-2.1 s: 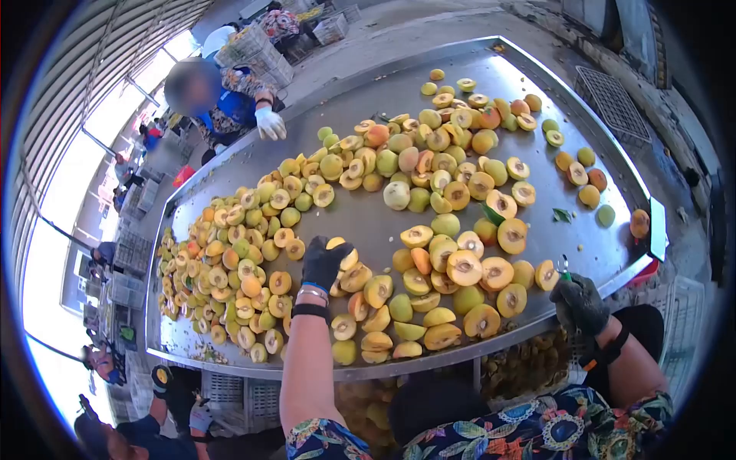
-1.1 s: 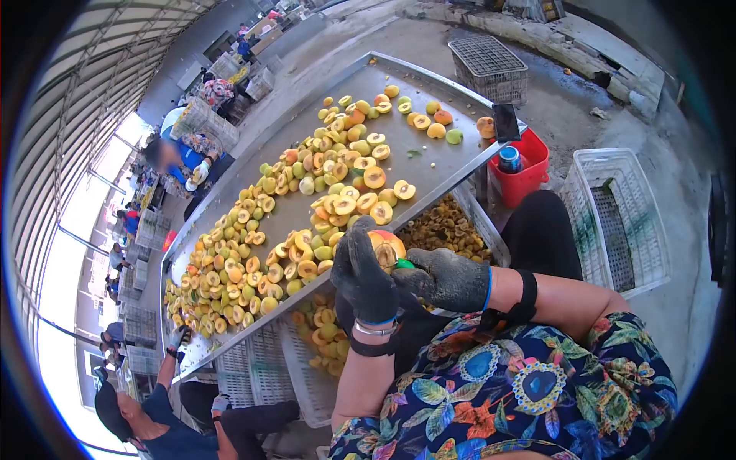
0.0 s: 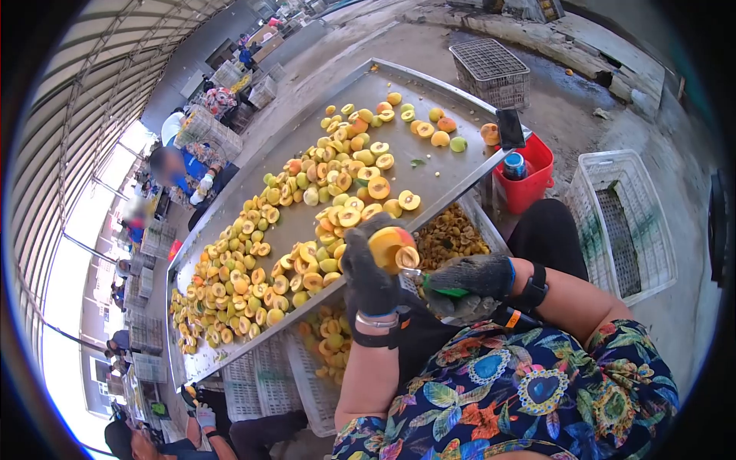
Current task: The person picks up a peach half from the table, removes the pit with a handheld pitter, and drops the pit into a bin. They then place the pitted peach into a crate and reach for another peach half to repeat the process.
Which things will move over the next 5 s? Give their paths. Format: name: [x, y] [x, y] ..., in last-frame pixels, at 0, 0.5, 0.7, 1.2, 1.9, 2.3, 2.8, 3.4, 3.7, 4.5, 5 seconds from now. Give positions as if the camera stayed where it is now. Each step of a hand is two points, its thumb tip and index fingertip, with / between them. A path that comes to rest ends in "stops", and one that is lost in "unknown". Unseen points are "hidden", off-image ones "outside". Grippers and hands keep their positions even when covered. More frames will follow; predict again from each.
green-handled pitter: [428, 283] [444, 247] [439, 242] [410, 258] [428, 291] [441, 289] [433, 299] [436, 298] [451, 303] [436, 265] [443, 244]
yellow-orange peach half: [370, 244] [370, 244] [373, 241] [368, 246] [403, 280] [406, 283] [404, 290] [422, 277] [430, 268] [414, 247] [421, 229]
left hand: [384, 239]/[376, 218] [338, 263]/[329, 258] [374, 244]/[364, 225] [376, 246]/[368, 226] [383, 292]/[386, 257] [411, 282]/[392, 266] [410, 297]/[380, 270] [401, 281]/[403, 252] [400, 266]/[426, 241] [393, 237]/[406, 230] [405, 215]/[418, 214]
right hand: [433, 279]/[445, 307] [441, 254]/[443, 262] [438, 248]/[443, 257] [412, 272]/[406, 275] [423, 314]/[417, 305] [437, 309]/[430, 311] [431, 313]/[422, 327] [438, 320]/[425, 326] [456, 294]/[469, 332] [435, 257]/[459, 282] [441, 236]/[453, 257]

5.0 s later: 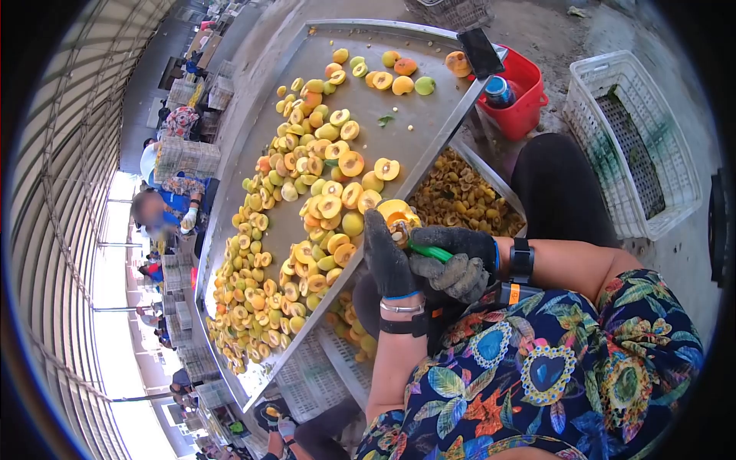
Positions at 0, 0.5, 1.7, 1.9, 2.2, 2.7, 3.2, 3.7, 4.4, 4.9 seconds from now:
green-handled pitter: [421, 247] [430, 239] [418, 224] [397, 273] [381, 306] [382, 327] [384, 316] [393, 315] [416, 313] [439, 243]
yellow-orange peach half: [397, 221] [324, 281] hidden hidden hidden hidden hidden hidden hidden hidden
yellow peach half: [369, 201] [369, 201] [350, 217] [355, 258] [361, 304] [364, 305] [359, 311] [371, 307] [351, 283] hidden
peach pit: hidden hidden hidden [352, 261] [358, 307] [364, 315] [361, 316] [370, 317] [402, 293] hidden
left hand: [370, 216]/[388, 205] [329, 276]/[307, 267] [350, 220]/[346, 201] [322, 262]/[343, 240] [318, 317]/[337, 277] [317, 326]/[339, 284] [321, 330]/[337, 290] [337, 313]/[348, 283] [337, 288]/[330, 266] [357, 202]/[338, 200]
right hand: [419, 233]/[433, 266] [424, 220]/[439, 262] [415, 241]/[415, 248] [399, 292]/[397, 280] [382, 327]/[378, 303] [394, 361]/[381, 336] [383, 340]/[373, 323] [387, 339]/[382, 330] [415, 306]/[433, 334] [436, 256]/[443, 250]

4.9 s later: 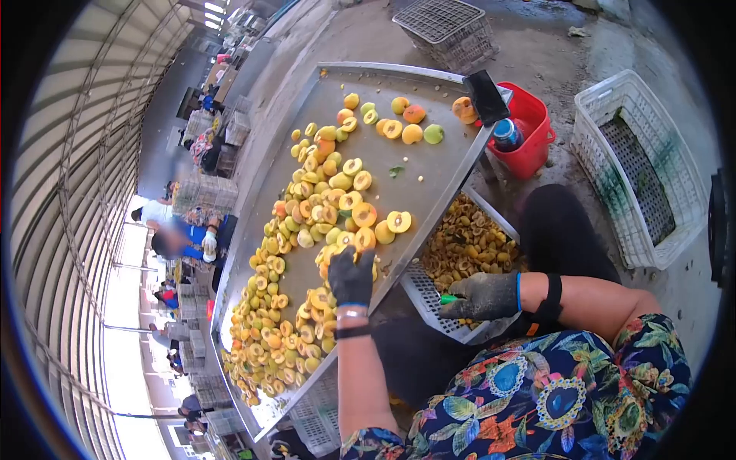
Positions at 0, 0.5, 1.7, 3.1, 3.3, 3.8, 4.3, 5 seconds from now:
green-handled pitter: [446, 299] [441, 268] [399, 387] [450, 297] [446, 298] [413, 292] [406, 353] [415, 394]
yellow-orange peach half: [399, 221] [386, 224] [378, 379] hidden hidden hidden hidden hidden
orange peach half: [365, 239] [365, 239] [365, 239] [365, 239] [369, 238] [368, 275] [391, 333] [398, 351]
peach pit: hidden hidden hidden hidden hidden hidden [390, 343] [391, 379]
left hand: [370, 256]/[351, 253] [395, 230]/[381, 216] [352, 386]/[360, 359] [360, 248]/[345, 231] [375, 247]/[359, 226] [355, 277]/[359, 262] [380, 339]/[367, 323] [355, 364]/[382, 331]
right hand: [443, 313]/[450, 304] [436, 286]/[444, 284] [398, 402]/[397, 399] [450, 310]/[470, 297] [446, 309]/[464, 297] [413, 308]/[413, 313] [405, 372]/[407, 354] [411, 394]/[429, 410]

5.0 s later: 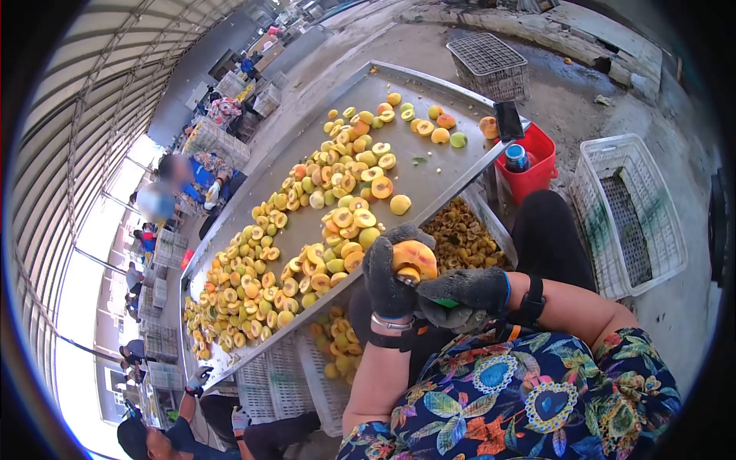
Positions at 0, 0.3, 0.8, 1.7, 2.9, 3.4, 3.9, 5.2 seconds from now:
green-handled pitter: [428, 293] [437, 283] [443, 267] [409, 251] [433, 301] [429, 282] [438, 280] [442, 267]
orange peach half: [413, 261] [373, 272] hidden hidden hidden hidden hidden hidden
yellow peach half: [355, 262] [355, 262] [355, 262] [391, 246] [428, 268] [348, 329] hidden hidden
peach pit: [408, 274] [421, 260] hidden hidden hidden hidden hidden hidden
left hand: [382, 249]/[407, 232] [365, 268]/[351, 253] [341, 246]/[328, 242] [375, 235]/[380, 221] [389, 280]/[388, 263] [333, 330]/[327, 321] [348, 324]/[338, 318] [358, 263]/[344, 257]
right hand: [425, 290]/[436, 317] [436, 279]/[449, 307] [443, 274]/[458, 273] [404, 263]/[397, 262] [430, 279]/[420, 309] [430, 271]/[440, 301] [435, 267]/[440, 290] [440, 264]/[449, 283]

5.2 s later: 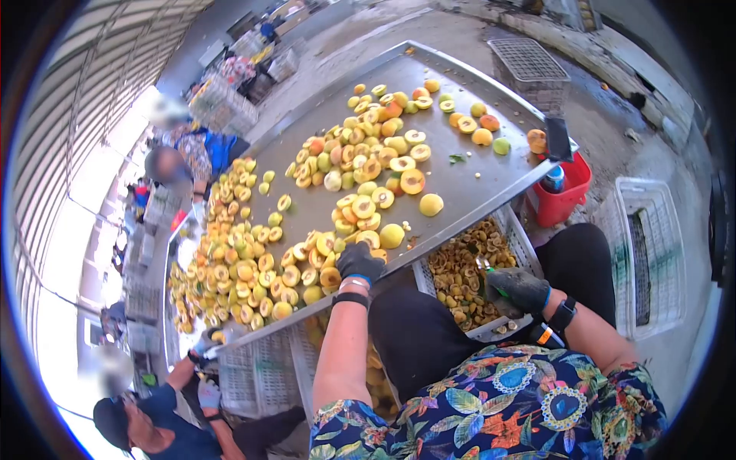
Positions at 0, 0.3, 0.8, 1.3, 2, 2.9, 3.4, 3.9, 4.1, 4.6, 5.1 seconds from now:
green-handled pitter: [491, 277] [480, 279] [448, 313] [469, 334] [499, 289] [488, 272] [426, 322] [426, 336] [431, 337] [435, 320] [454, 334]
yellow-orange peach half: [367, 242] [370, 248] [421, 296] [455, 312] [363, 331] hidden hidden hidden hidden hidden hidden
small yellow peach half: [352, 274] [352, 274] [352, 274] [352, 274] [352, 274] [352, 264] [399, 308] [400, 323] [407, 319] [416, 305] [432, 307]
left hand: [382, 258]/[366, 249] [372, 243]/[365, 233] [408, 296]/[412, 272] [448, 314]/[451, 296] [368, 324]/[355, 310] [361, 264]/[346, 260] [401, 309]/[396, 294] [365, 320]/[393, 302] [368, 321]/[398, 303] [375, 299]/[411, 276] [405, 281]/[438, 282]
right hand: [491, 274]/[495, 296] [479, 290]/[479, 295] [448, 337]/[436, 315] [463, 351]/[459, 369] [501, 283]/[507, 319] [488, 276]/[492, 299] [427, 343]/[434, 335] [428, 358]/[427, 353] [427, 362]/[429, 370] [431, 330]/[426, 345] [449, 321]/[469, 355]

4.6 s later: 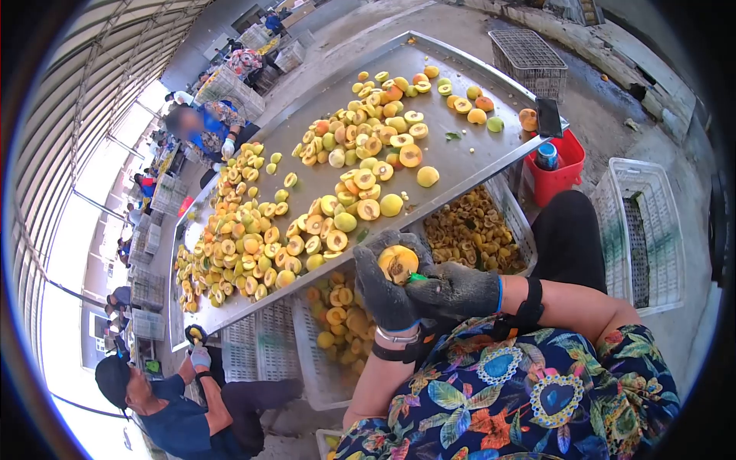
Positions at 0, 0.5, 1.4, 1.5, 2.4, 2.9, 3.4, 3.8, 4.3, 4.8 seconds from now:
green-handled pitter: [415, 277] [429, 288] [462, 241] [465, 237] [416, 286] [447, 287] [459, 280] [476, 248] [466, 248] [440, 237]
small yellow peach half: [398, 263] [414, 265] hidden hidden hidden hidden hidden hidden hidden hidden
yellow peach half: [336, 240] [336, 240] [339, 236] [337, 233] [400, 276] [433, 268] [453, 248] [367, 252] hidden hidden
peach pit: hidden hidden hidden hidden [398, 279] [424, 276] [437, 259] [461, 224] hidden hidden
left hand: [357, 252]/[392, 234] [385, 237]/[418, 241] [343, 241]/[326, 231] [344, 239]/[329, 230] [389, 263]/[368, 242] [419, 255]/[421, 239] [423, 225]/[444, 231] [362, 243]/[353, 234] [374, 211]/[361, 196] [381, 212]/[375, 198]
right hand: [410, 286]/[408, 303] [424, 275]/[445, 311] [462, 237]/[469, 264] [463, 235]/[470, 262] [416, 310]/[415, 303] [447, 287]/[452, 315] [450, 271]/[461, 301] [477, 241]/[485, 272] [464, 251]/[475, 256] [441, 246]/[433, 257]

